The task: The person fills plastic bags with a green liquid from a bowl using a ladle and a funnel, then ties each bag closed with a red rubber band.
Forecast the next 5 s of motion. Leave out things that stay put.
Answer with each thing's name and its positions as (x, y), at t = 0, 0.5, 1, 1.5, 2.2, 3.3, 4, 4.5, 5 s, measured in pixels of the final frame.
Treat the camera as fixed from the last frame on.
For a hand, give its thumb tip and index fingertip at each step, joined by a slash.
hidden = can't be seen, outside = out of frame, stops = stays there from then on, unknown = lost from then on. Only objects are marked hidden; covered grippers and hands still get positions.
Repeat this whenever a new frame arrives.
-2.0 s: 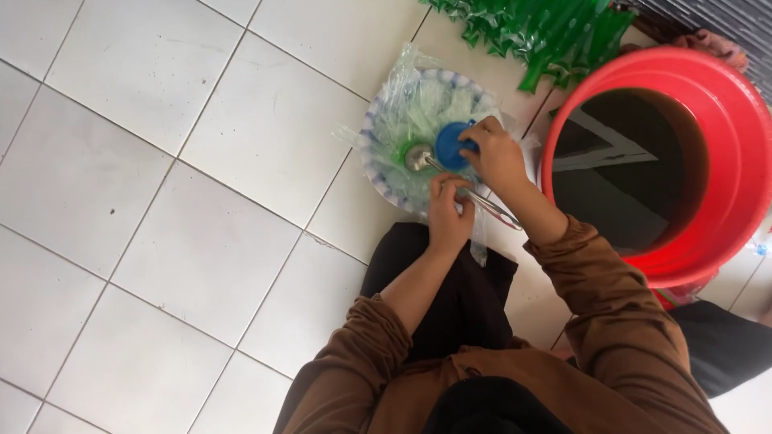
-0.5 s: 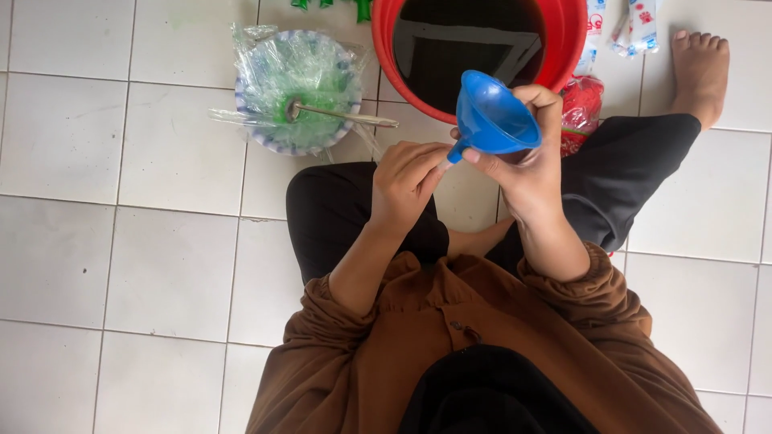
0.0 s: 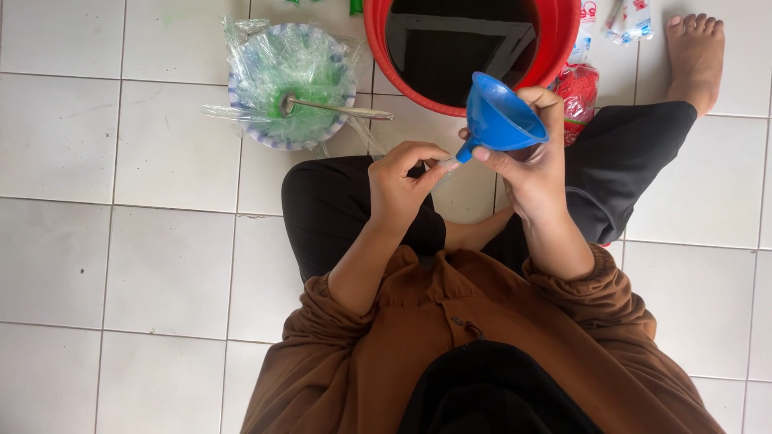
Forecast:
blue plastic funnel: (501, 118) (478, 129) (403, 157) (355, 141) (435, 130) (428, 90) (449, 73) (441, 85) (427, 85)
metal ladle: (335, 108) (335, 108) (335, 108) (324, 107) (427, 37) (504, 81) (538, 44) (492, 89) (499, 52)
narrow clear plastic bag: (448, 166) (442, 180) hidden hidden hidden (399, 184) hidden hidden hidden
left hand: (455, 159)/(450, 155) (458, 169)/(448, 156) (403, 175)/(388, 168) (362, 155)/(352, 154) (427, 148)/(408, 134) (422, 111)/(414, 112) (441, 97)/(431, 100) (437, 102)/(422, 108) (422, 97)/(404, 111)
right hand: (472, 149)/(523, 97) (458, 158)/(503, 120) (440, 178)/(427, 155) (378, 128)/(369, 103) (451, 128)/(451, 111) (529, 107)/(524, 100) (599, 68)/(584, 73) (536, 138)/(527, 120) (551, 132)/(543, 105)

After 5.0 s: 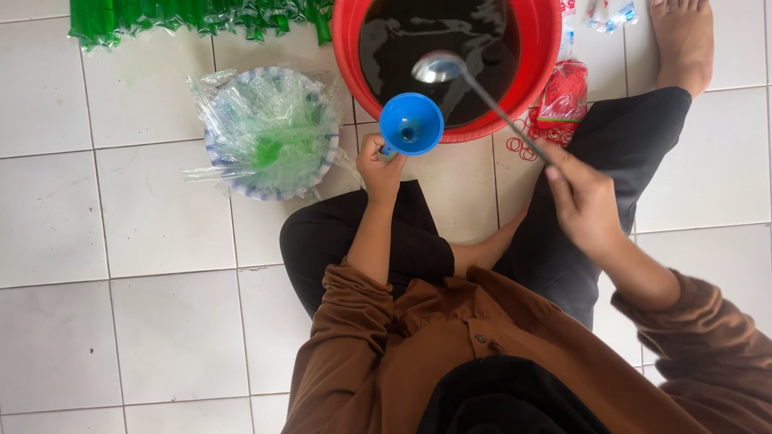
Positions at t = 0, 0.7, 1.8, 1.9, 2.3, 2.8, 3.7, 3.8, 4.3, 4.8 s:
metal ladle: (486, 99) (488, 104) (468, 136) (465, 139) (498, 85) (483, 107) (463, 133) (464, 132) (462, 138) (487, 114)
right hand: (552, 169)/(539, 143) (539, 124)/(531, 113) (535, 189)/(522, 169) (534, 190)/(520, 170) (538, 133)/(532, 112) (534, 124)/(526, 117) (542, 176)/(523, 153) (544, 180)/(525, 154) (540, 191)/(525, 170) (529, 143)/(519, 128)

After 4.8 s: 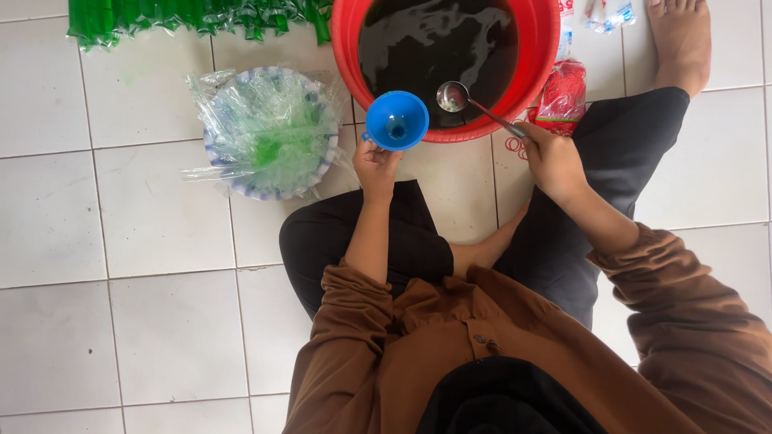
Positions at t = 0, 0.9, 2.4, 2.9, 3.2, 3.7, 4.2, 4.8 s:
blue plastic funnel: (397, 121) (394, 122) (379, 113) (372, 111) (377, 117) (381, 112) (376, 111) (370, 143)
metal ladle: (485, 112) (483, 109) (482, 119) (507, 89) (456, 118) (470, 102) (473, 144) (318, 131)
narrow clear plastic bag: hidden hidden (395, 148) (394, 146) (395, 148) (392, 149) (387, 150) (359, 185)
left hand: (403, 140)/(387, 148) (401, 143)/(390, 142) (389, 132)/(380, 133) (383, 134)/(372, 122) (386, 132)/(377, 127) (387, 131)/(379, 132) (380, 134)/(372, 139) (365, 166)/(357, 171)
right hand: (526, 140)/(517, 126) (570, 141)/(547, 122) (536, 142)/(522, 130) (583, 132)/(564, 112) (532, 170)/(516, 149) (530, 185)/(515, 159) (514, 197)/(500, 178) (357, 127)/(343, 126)

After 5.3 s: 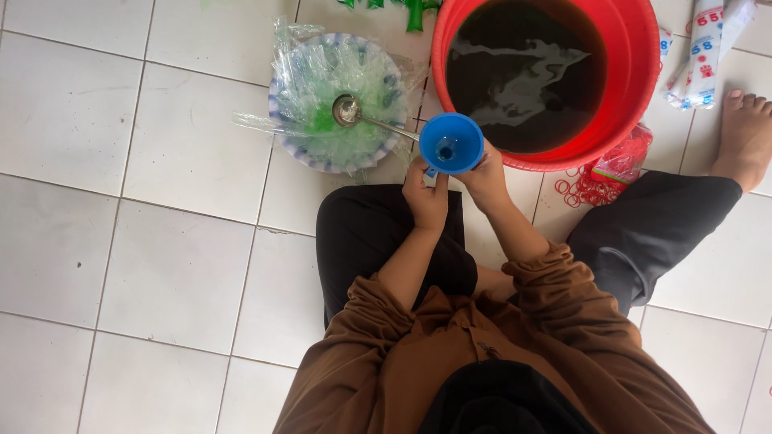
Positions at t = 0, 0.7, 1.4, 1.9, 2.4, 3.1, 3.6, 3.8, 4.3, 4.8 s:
blue plastic funnel: (451, 143) (492, 117) (353, 113) stops
narrow clear plastic bag: (431, 178) (433, 169) (462, 165) (485, 168) (558, 215) (612, 260) (605, 281) (592, 276) (588, 286) (587, 281)
red rubber band: hidden hidden hidden hidden hidden hidden (638, 246) (641, 242) (598, 244) (597, 260)
left hand: (442, 161)/(436, 163) (444, 156)/(440, 152) (465, 165)/(468, 164) (478, 171)/(478, 168) (553, 190)/(552, 184) (646, 255)/(655, 263) (620, 288)/(616, 280) (606, 279)/(599, 268) (606, 286)/(604, 277) (597, 272)/(581, 279)
right hand: (442, 165)/(454, 139) (502, 135)/(511, 121) (527, 119)/(515, 108) (576, 185)/(580, 178) (572, 163)/(568, 168) (596, 245)/(607, 234) (605, 271)/(614, 271) (603, 266)/(612, 269) (614, 244)/(604, 237) (647, 242)/(629, 236)

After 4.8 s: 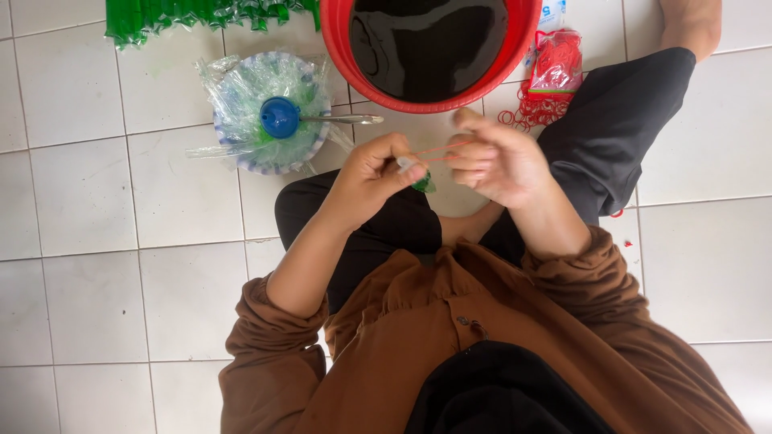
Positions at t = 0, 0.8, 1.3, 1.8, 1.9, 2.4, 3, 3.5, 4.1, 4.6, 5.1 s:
narrow clear plastic bag: (419, 176) (424, 162) (425, 214) (465, 96) (589, 98) (379, 187) (511, 130) (452, 109) (423, 124) (436, 182) (446, 176)
red rubber band: (432, 157) (468, 152) (498, 99) (464, 137) (458, 145) hidden hidden (484, 108) (473, 142) (460, 154) (458, 144)
left hand: (423, 165)/(413, 176) (427, 134)/(413, 139) (471, 122)/(494, 103) (460, 103)/(473, 84) (481, 112)/(513, 65) (454, 134)/(458, 121) (439, 116)/(434, 120) (460, 149)/(452, 161) (437, 144)/(433, 159) (456, 141)/(457, 148) (447, 146)/(442, 154)
right hand: (476, 126)/(467, 128) (582, 149)/(560, 150) (490, 121)/(512, 121) (519, 130)/(532, 146) (439, 218)/(453, 210) (468, 144)/(478, 135) (432, 216)/(445, 200) (496, 108)/(481, 66) (458, 168)/(481, 73) (438, 165)/(496, 64) (450, 151)/(499, 70)

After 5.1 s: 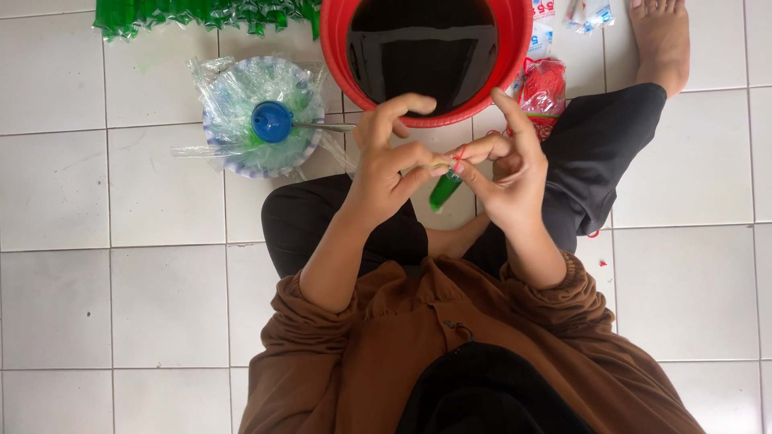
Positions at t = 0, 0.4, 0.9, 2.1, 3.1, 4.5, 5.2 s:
narrow clear plastic bag: (445, 188) (451, 207) (461, 206) (438, 211) (448, 219) (463, 226) (437, 241)
red rubber band: (458, 158) (443, 197) (458, 190) (432, 175) (449, 180) (487, 191) (441, 217)
left hand: (450, 160)/(444, 167) (446, 192)/(442, 192) (462, 171)/(445, 180) (430, 165)/(422, 132) (449, 205)/(459, 157) (463, 203)/(467, 193) (435, 201)/(441, 202)
right hand: (449, 164)/(501, 91) (436, 201)/(449, 169) (452, 190)/(479, 183) (452, 197)/(443, 201) (454, 190)/(449, 188) (464, 214)/(519, 129) (442, 225)/(437, 167)

